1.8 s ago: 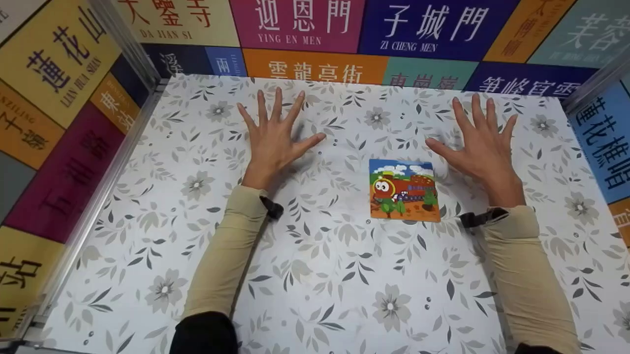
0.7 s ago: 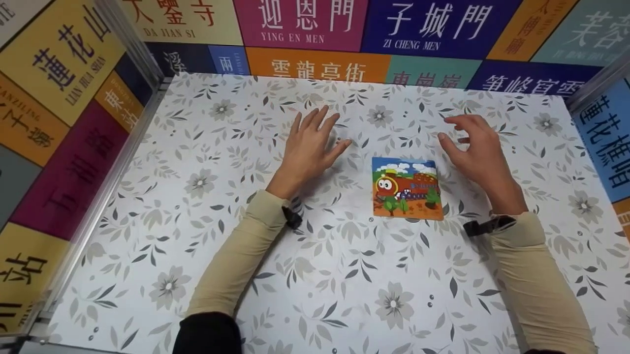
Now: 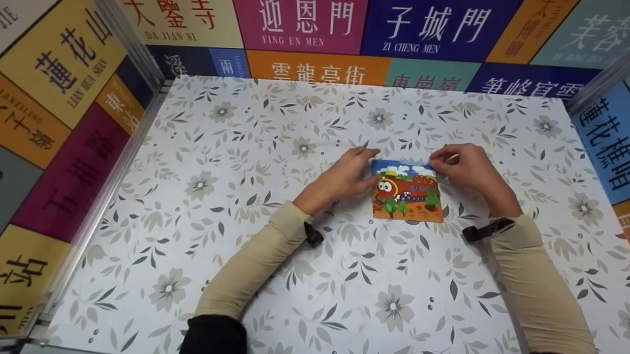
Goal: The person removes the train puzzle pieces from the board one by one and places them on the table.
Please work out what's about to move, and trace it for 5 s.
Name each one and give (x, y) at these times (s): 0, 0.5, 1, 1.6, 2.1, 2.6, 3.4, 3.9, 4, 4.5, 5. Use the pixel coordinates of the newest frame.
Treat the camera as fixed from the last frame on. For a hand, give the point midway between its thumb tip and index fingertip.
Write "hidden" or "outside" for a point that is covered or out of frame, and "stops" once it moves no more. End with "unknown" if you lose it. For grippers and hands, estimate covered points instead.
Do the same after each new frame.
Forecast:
left hand: (386, 159) (411, 171) (415, 172) (422, 170) (422, 171) (423, 172) (420, 172) (426, 168) (427, 168) (427, 169) (424, 164)

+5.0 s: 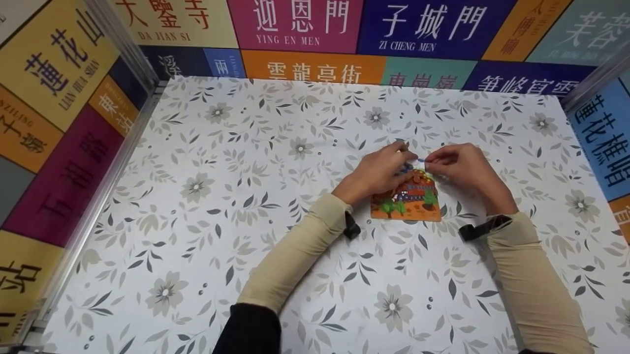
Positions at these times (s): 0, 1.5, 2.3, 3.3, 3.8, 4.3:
corner puzzle piece with cloud and red rocks: (417, 168) (355, 163) (358, 164) (353, 159) stops
left hand: (421, 163) (358, 155) (364, 155) (400, 166) (405, 169) (409, 168)

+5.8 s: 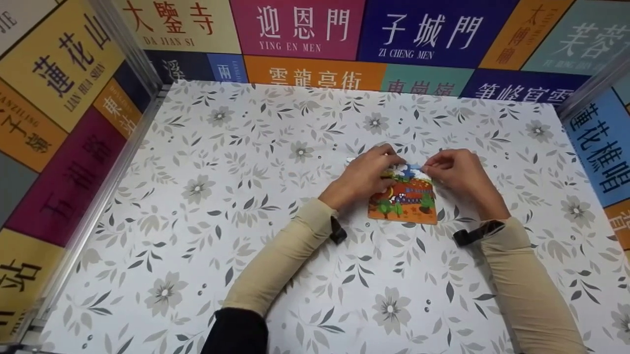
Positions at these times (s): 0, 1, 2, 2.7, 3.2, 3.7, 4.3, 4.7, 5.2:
edge puzzle piece with blue sky and clouds: (405, 171) (366, 155) (335, 161) (333, 164) stops
left hand: (407, 168) (372, 154) (338, 157) (336, 160) (339, 157) (364, 163) (387, 171) stops

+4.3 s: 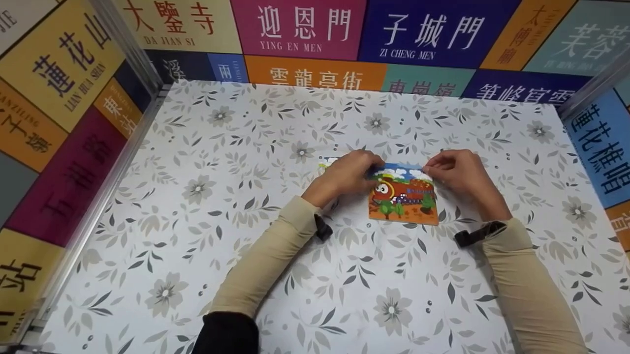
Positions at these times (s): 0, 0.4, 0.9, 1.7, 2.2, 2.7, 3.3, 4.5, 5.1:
corner puzzle piece with cloud and train chimney: (382, 173) (382, 173) (382, 173) (382, 173) (382, 172) (382, 172) (383, 171) (325, 158) (316, 166)
left hand: (388, 172) (387, 172) (387, 172) (389, 171) (389, 168) (391, 169) (389, 167) (329, 154) (317, 161)

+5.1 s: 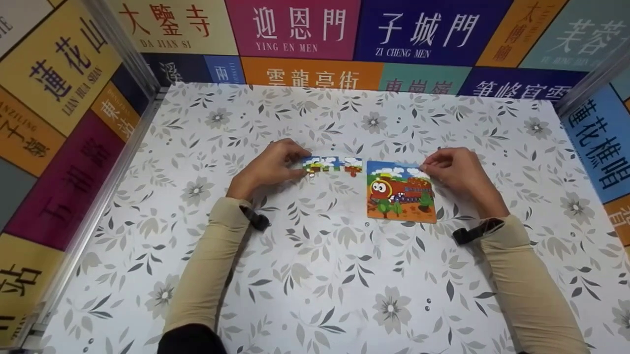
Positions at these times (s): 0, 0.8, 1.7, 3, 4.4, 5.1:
left hand: (314, 161) (314, 159) (373, 171) (424, 190) (425, 188) (424, 183)

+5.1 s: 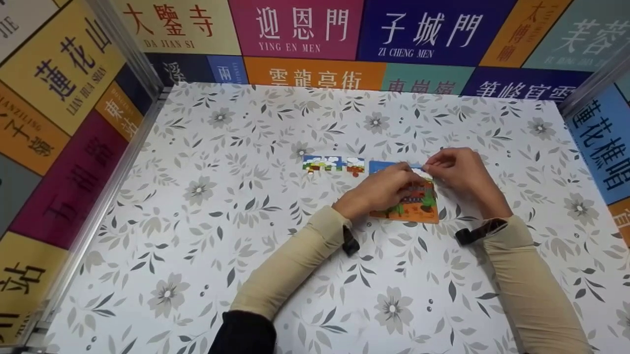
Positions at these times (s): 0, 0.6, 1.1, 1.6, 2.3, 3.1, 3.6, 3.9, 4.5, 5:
edge puzzle piece with red train carriage: (421, 191) (418, 186) (404, 175) (381, 171) (363, 187) (360, 185) (356, 185) (357, 185) hidden hidden
left hand: (426, 183) (420, 180) (405, 169) (383, 164) (369, 180) (366, 182) (360, 183) (360, 183) (379, 183) (404, 185)

